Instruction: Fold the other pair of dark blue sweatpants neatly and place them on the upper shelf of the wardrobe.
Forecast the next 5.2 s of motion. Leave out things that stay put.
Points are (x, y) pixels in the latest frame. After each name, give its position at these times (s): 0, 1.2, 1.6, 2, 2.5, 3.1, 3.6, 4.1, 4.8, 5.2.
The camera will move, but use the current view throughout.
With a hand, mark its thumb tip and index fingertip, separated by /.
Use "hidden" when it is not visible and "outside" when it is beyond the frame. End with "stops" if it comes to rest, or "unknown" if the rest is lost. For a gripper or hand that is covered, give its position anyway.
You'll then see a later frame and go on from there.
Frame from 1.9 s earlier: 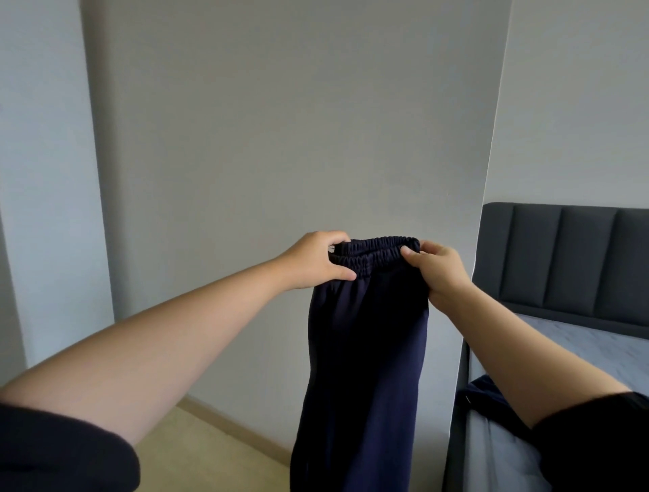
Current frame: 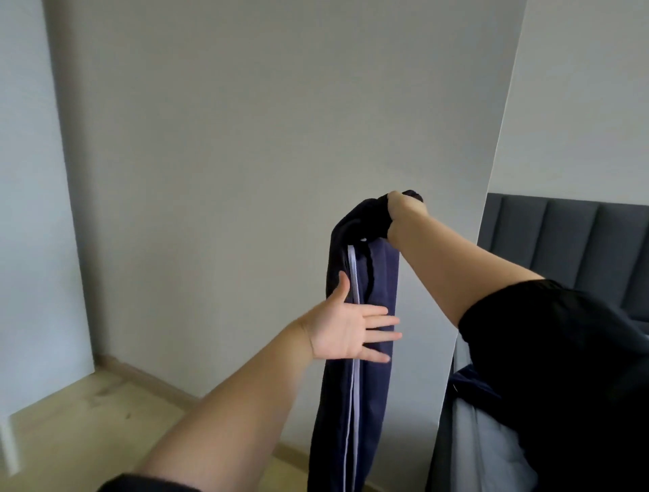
dark blue sweatpants with white stripes: (355, 370) outside outside outside outside outside outside outside outside outside
left hand: (343, 265)/(390, 312) outside outside outside outside outside outside outside outside outside
right hand: (387, 204)/(384, 207) outside unknown

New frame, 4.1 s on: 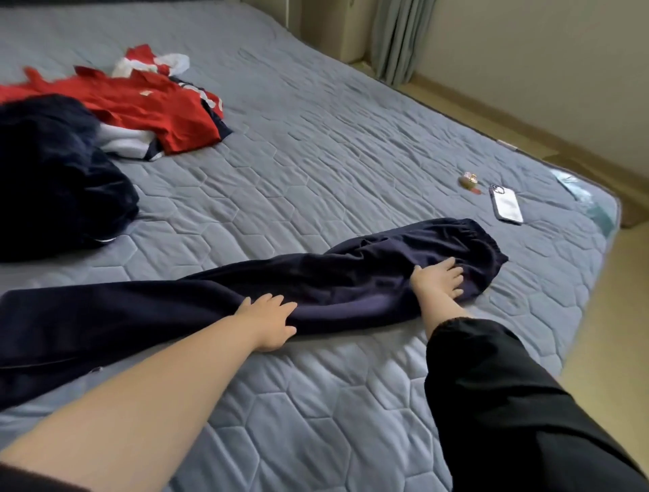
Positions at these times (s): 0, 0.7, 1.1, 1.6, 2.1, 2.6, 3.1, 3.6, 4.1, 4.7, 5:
dark blue sweatpants with white stripes: (274, 289) (286, 293) (242, 286) (234, 295) (254, 301) (264, 292) (267, 297) (293, 294) (272, 288) (283, 288) (276, 288)
left hand: (293, 325)/(293, 298) (143, 334)/(127, 287) (64, 340)/outside outside (32, 312)/(29, 324) (36, 306)/(14, 299) (96, 333)/(98, 282) (150, 325)/(151, 314) (65, 274)/(65, 248) (14, 318)/(14, 316) outside
right hand: (419, 268)/(455, 262) (221, 279)/(236, 252) (101, 332)/(129, 301) (98, 310)/(92, 291) (122, 322)/(121, 332) (269, 341)/(269, 316) (285, 293)/(281, 269) (346, 302)/(344, 288) (235, 255)/(242, 246) (151, 327)/(145, 312) (123, 352)/(109, 336)

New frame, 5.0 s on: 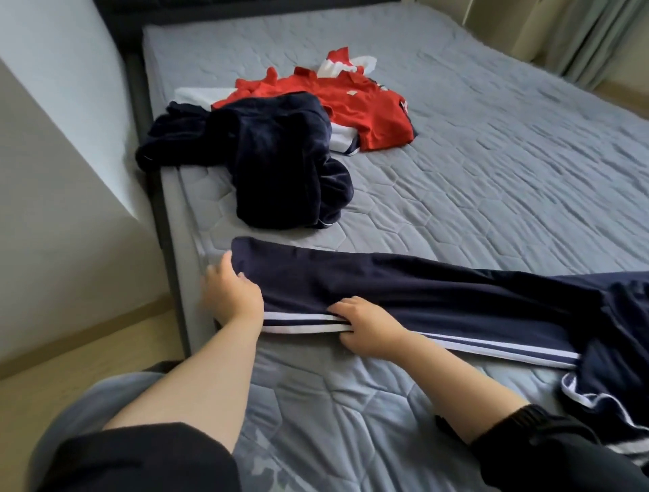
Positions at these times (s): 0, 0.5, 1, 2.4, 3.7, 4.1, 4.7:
dark blue sweatpants with white stripes: (512, 312) (479, 311) (478, 312) (471, 310) (472, 317) (475, 316) (481, 315)
left hand: (236, 277)/(225, 255) (349, 306)/(350, 277) (315, 280)/(310, 260) (430, 317)/(436, 294) (284, 292)/(287, 284) (276, 279)/(293, 256) (278, 271)/(278, 259)
right hand: (341, 330)/(326, 311) (489, 280)/(504, 276) (443, 269)/(464, 260) (578, 309)/(581, 306) (453, 303)/(457, 290) (402, 325)/(409, 298) (395, 318)/(385, 299)

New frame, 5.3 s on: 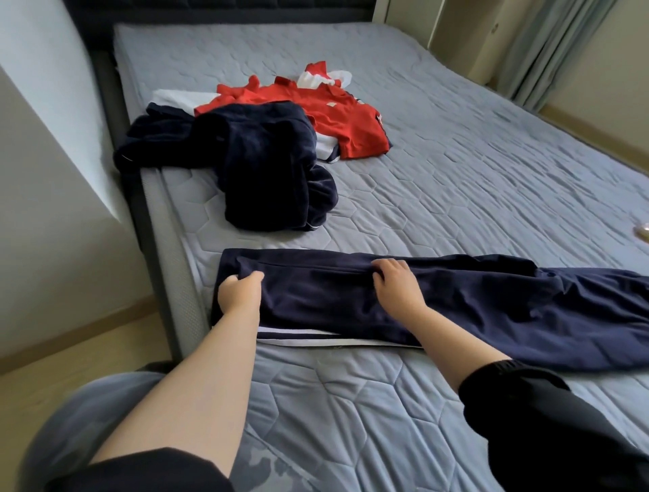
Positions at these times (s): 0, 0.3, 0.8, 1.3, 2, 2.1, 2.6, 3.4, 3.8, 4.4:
dark blue sweatpants with white stripes: (461, 309) (457, 301) (443, 301) (447, 303) (436, 304) (434, 304) (425, 294) (423, 303) (424, 302) (351, 292)
left hand: (258, 272)/(249, 279) (253, 270)/(248, 268) (244, 221)/(234, 246) (256, 282)/(234, 285) (237, 286)/(209, 285) (241, 282)/(217, 291) (246, 278)/(225, 292) (226, 309)/(207, 301) (237, 284)/(223, 287) (121, 256)/(116, 257)
right hand: (375, 273)/(373, 264) (360, 263)/(361, 268) (368, 238)/(376, 245) (345, 271)/(347, 251) (313, 303)/(323, 270) (314, 292)/(325, 263) (309, 245)/(314, 241) (314, 326)/(304, 322) (301, 312)/(307, 277) (190, 300)/(206, 255)

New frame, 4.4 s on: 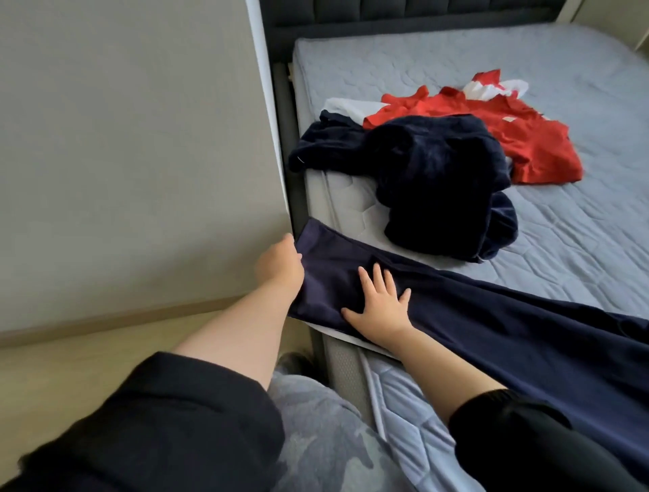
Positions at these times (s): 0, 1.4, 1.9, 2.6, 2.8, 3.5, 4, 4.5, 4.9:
dark blue sweatpants with white stripes: (537, 355) (548, 369) (542, 370) (532, 367) (533, 369) (535, 371) (532, 367) (537, 367) (513, 358)
left hand: (294, 252)/(290, 252) (506, 333)/(523, 313) (499, 320)/(511, 319) (504, 336)/(504, 300) (490, 326)/(482, 291) (493, 343)/(482, 306) outside (642, 439)/(635, 402) (577, 355)/(584, 360)
right hand: (342, 308)/(361, 266) (609, 381)/(624, 399) outside (565, 355)/(570, 325) outside (589, 369)/(602, 348) outside outside outside

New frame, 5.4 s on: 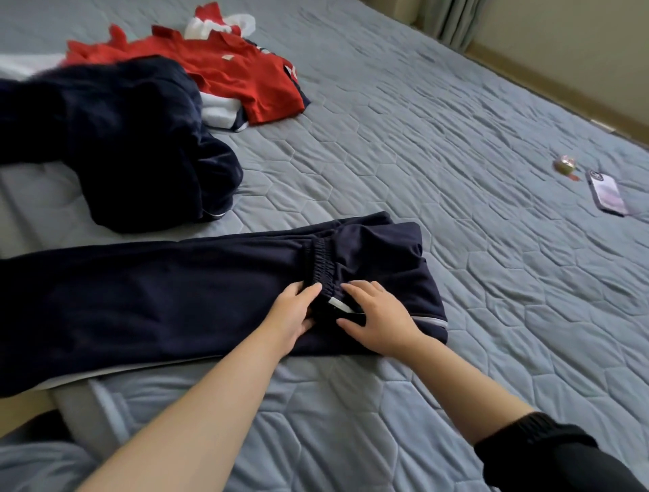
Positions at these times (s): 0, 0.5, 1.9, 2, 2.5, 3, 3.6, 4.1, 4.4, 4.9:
dark blue sweatpants with white stripes: (253, 299) (255, 298) (241, 293) (236, 288) (237, 295) (234, 300) stops
left hand: (320, 285)/(320, 281) (323, 304)/(316, 290) (264, 267)/(276, 273) (288, 287)/(274, 277) (261, 277)/(246, 268) (268, 264)/(243, 238) (256, 256)/(236, 241) (244, 247)/(239, 242) (242, 249)/(239, 243) (235, 252)/(235, 245)
right hand: (339, 319)/(344, 280) (384, 264)/(399, 242) (314, 236)/(321, 223) (306, 271)/(317, 244) (330, 231)/(332, 216) (258, 219)/(263, 216) (272, 194)/(282, 209) (303, 216)/(306, 221) (307, 220)/(315, 224) (318, 187)/(318, 190)

